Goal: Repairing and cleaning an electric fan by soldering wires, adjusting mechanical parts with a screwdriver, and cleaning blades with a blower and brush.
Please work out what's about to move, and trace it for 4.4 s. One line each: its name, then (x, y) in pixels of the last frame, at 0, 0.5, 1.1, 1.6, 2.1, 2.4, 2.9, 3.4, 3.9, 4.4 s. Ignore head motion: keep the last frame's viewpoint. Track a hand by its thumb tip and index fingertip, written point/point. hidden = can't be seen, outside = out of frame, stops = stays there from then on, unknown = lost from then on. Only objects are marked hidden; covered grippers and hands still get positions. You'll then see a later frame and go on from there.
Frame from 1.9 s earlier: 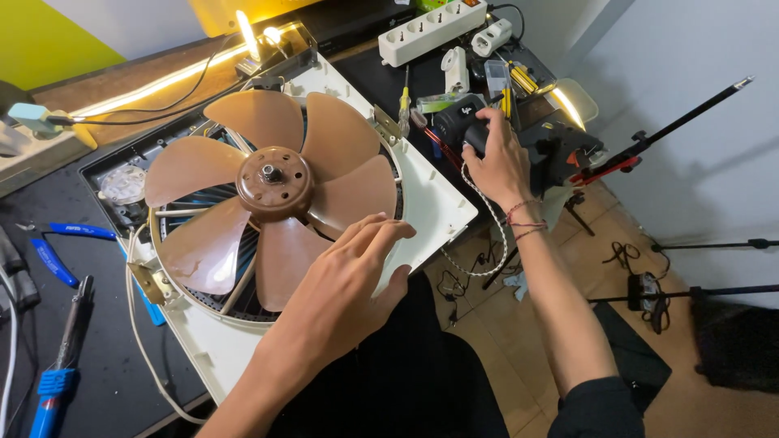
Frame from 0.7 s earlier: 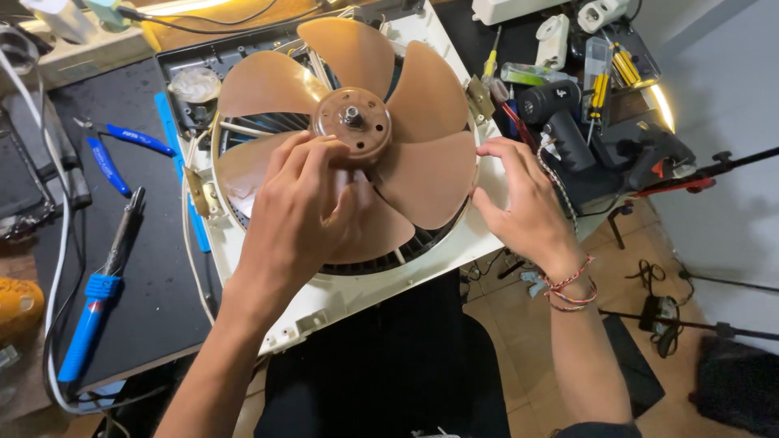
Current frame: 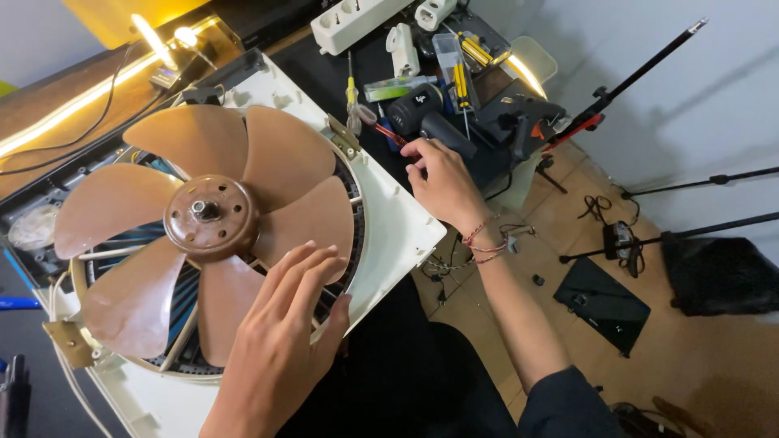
red toothbrush: (389, 134) (391, 135) (282, 229) (271, 240) (293, 201) (245, 229) (242, 232) (276, 227) (285, 216) (248, 196)
left hand: (345, 297)/(342, 264) (294, 306)/(276, 273) (200, 347)/(181, 320) (145, 359)/(128, 338) (134, 362)/(127, 338) (121, 361)/(126, 340) (114, 364)/(122, 346) (122, 365)/(131, 347) (128, 364)/(136, 346) (132, 367)/(137, 348)
right hand: (412, 167)/(404, 160) (412, 156)/(402, 143) (285, 238)/(275, 233) (270, 257)/(259, 245) (282, 212)/(275, 206) (234, 248)/(226, 238) (228, 252)/(223, 239) (268, 244)/(264, 239) (278, 236)/(276, 230) (235, 213)/(237, 209)

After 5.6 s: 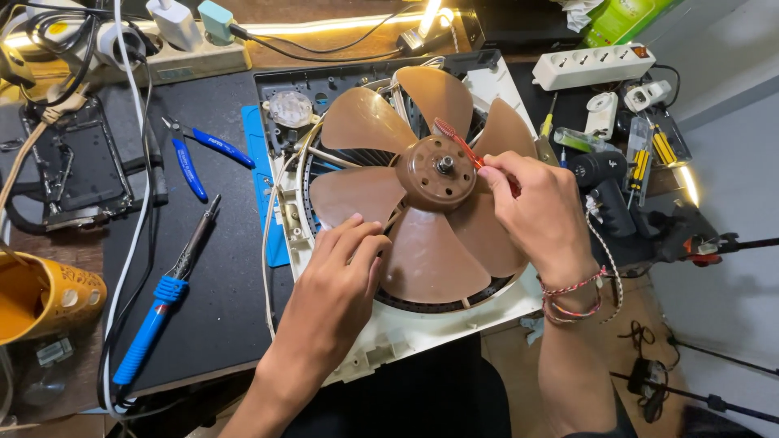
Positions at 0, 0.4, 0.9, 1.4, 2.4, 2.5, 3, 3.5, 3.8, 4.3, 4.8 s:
red toothbrush: (477, 163) (456, 203) (458, 219) (513, 208) (500, 225) (492, 235) (468, 232) (449, 212) (432, 249) (444, 227) (391, 266)
left hand: (382, 257)/(386, 252) (379, 256)/(384, 247) (375, 257)/(384, 249) (380, 258)/(388, 252) (377, 261)/(386, 252) (376, 260)/(385, 251) (378, 259)/(384, 252) (373, 255)/(382, 250) (371, 261)/(367, 217) (370, 263)/(343, 197) (332, 266)/(301, 186)
right hand: (486, 172)/(486, 171) (470, 219)/(465, 203) (471, 237)/(469, 219) (521, 224)/(518, 213) (510, 240)/(508, 232) (506, 254)/(504, 239) (477, 246)/(477, 234) (458, 226)/(456, 215) (443, 269)/(439, 249) (457, 244)/(454, 228) (409, 285)/(401, 264)

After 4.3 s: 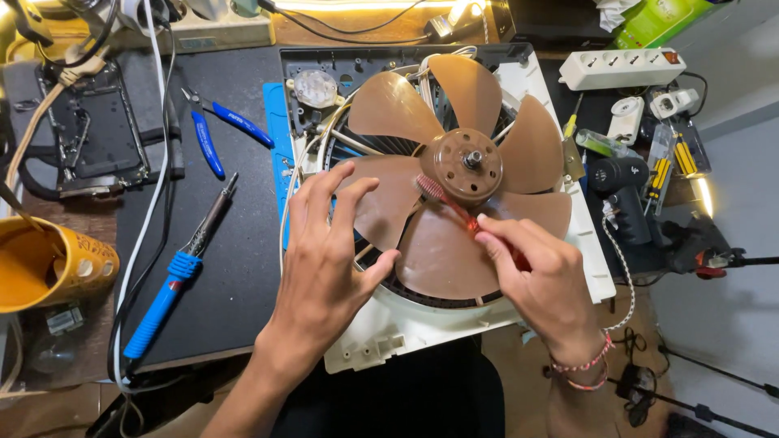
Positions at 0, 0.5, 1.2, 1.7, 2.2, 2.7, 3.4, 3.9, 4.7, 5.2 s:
red toothbrush: (470, 223) (414, 259) (407, 230) (401, 217) (391, 248) (386, 218) (466, 267) (509, 248) (483, 240) (492, 247)
left hand: (392, 254)/(372, 185) (354, 255)/(330, 171) (328, 251)/(296, 176) (357, 263)/(341, 214) (359, 261)/(344, 224) (366, 263)/(349, 213) (406, 279)/(349, 194) (410, 269)/(360, 189) (406, 260)/(357, 186) (404, 259)/(356, 187)
right hand: (481, 241)/(480, 224) (432, 279)/(425, 258) (419, 252)/(418, 234) (411, 230)/(412, 218) (394, 260)/(392, 245) (393, 225)/(402, 224) (480, 280)/(472, 265) (524, 265)/(520, 248) (499, 256)/(493, 242) (506, 265)/(500, 248)

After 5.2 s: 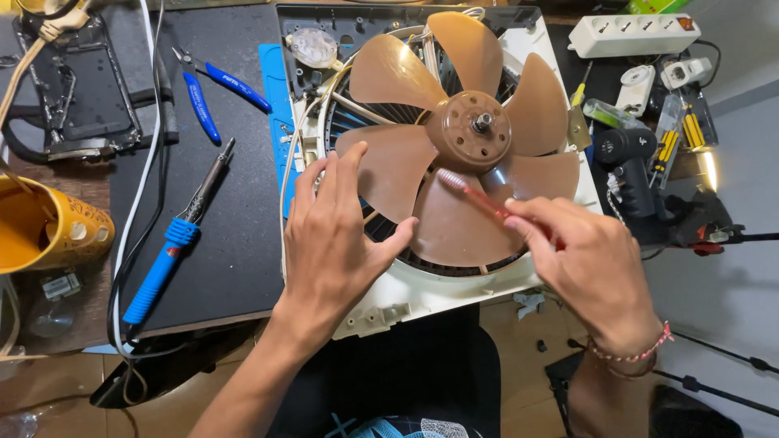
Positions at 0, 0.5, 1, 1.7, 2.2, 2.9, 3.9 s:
red toothbrush: (499, 212) (478, 251) (479, 249) (487, 204) (479, 196) (516, 217) (506, 265)
left hand: (409, 223)/(360, 146) (416, 223)/(359, 148) (412, 223)/(360, 148) (408, 223)/(365, 151) (406, 219)/(365, 149) (399, 214)/(371, 151) (394, 212)/(382, 159)
right hand: (514, 229)/(507, 213) (493, 269)/(487, 253) (495, 268)/(490, 253) (497, 217)/(495, 208) (487, 210)/(486, 199) (527, 230)/(522, 220) (523, 282)/(515, 268)

